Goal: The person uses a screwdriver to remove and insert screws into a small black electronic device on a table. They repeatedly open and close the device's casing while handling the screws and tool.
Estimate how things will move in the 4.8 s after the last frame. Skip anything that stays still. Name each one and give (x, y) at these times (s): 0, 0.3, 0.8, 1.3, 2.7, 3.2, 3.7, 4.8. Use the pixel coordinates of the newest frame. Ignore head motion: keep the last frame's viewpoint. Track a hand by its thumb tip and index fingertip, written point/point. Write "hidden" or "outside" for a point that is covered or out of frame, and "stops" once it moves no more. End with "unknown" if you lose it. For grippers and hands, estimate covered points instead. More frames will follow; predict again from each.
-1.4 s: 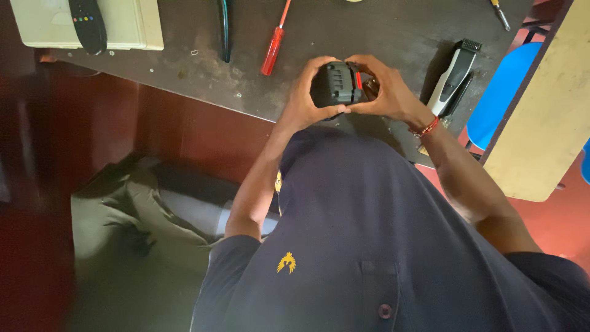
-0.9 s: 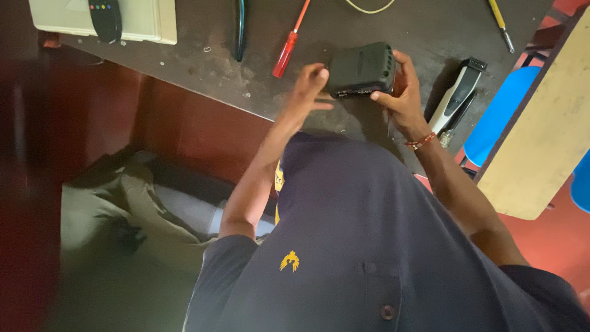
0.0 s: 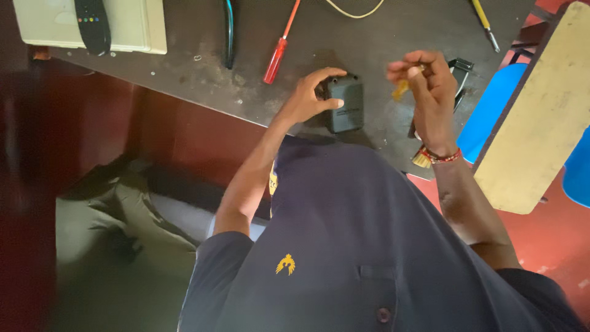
small black electronic device: (346, 103) (345, 103) (343, 102) (340, 104) (334, 107) (334, 107) (334, 107) (360, 106)
small yellow-handled screwdriver: (404, 84) (393, 70) (380, 71) (368, 69) (352, 94) (355, 79) (354, 73) (407, 85)
left hand: (340, 104)/(343, 72) (343, 100)/(343, 73) (349, 91)/(345, 69) (352, 87)/(351, 71) (356, 95)/(359, 86) (359, 86)/(359, 80) (362, 80)/(348, 82) (395, 85)/(398, 82)
right hand: (412, 73)/(412, 62) (391, 70)/(411, 56) (375, 72)/(393, 57) (356, 74)/(377, 58) (362, 105)/(355, 95) outside unknown

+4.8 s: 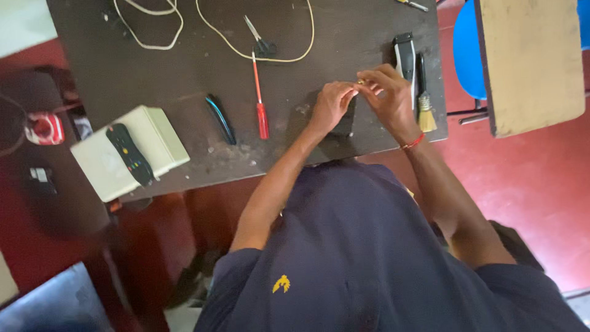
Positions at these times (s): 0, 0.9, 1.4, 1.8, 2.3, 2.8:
small black electronic device: (344, 117) (349, 113) (349, 116) (351, 123) (356, 125) (357, 133)
small yellow-handled screwdriver: (360, 85) (365, 83) (366, 83) (366, 89) (362, 98) (365, 103)
left hand: (354, 89)/(355, 85) (360, 87)/(362, 82) (362, 89)/(362, 85) (364, 97)/(364, 91) (362, 106)/(361, 100) (364, 111)/(363, 102)
right hand: (359, 83)/(360, 70) (371, 80)/(370, 71) (378, 82)/(369, 72) (371, 87)/(372, 74) (368, 97)/(365, 92) (370, 106)/(365, 96)

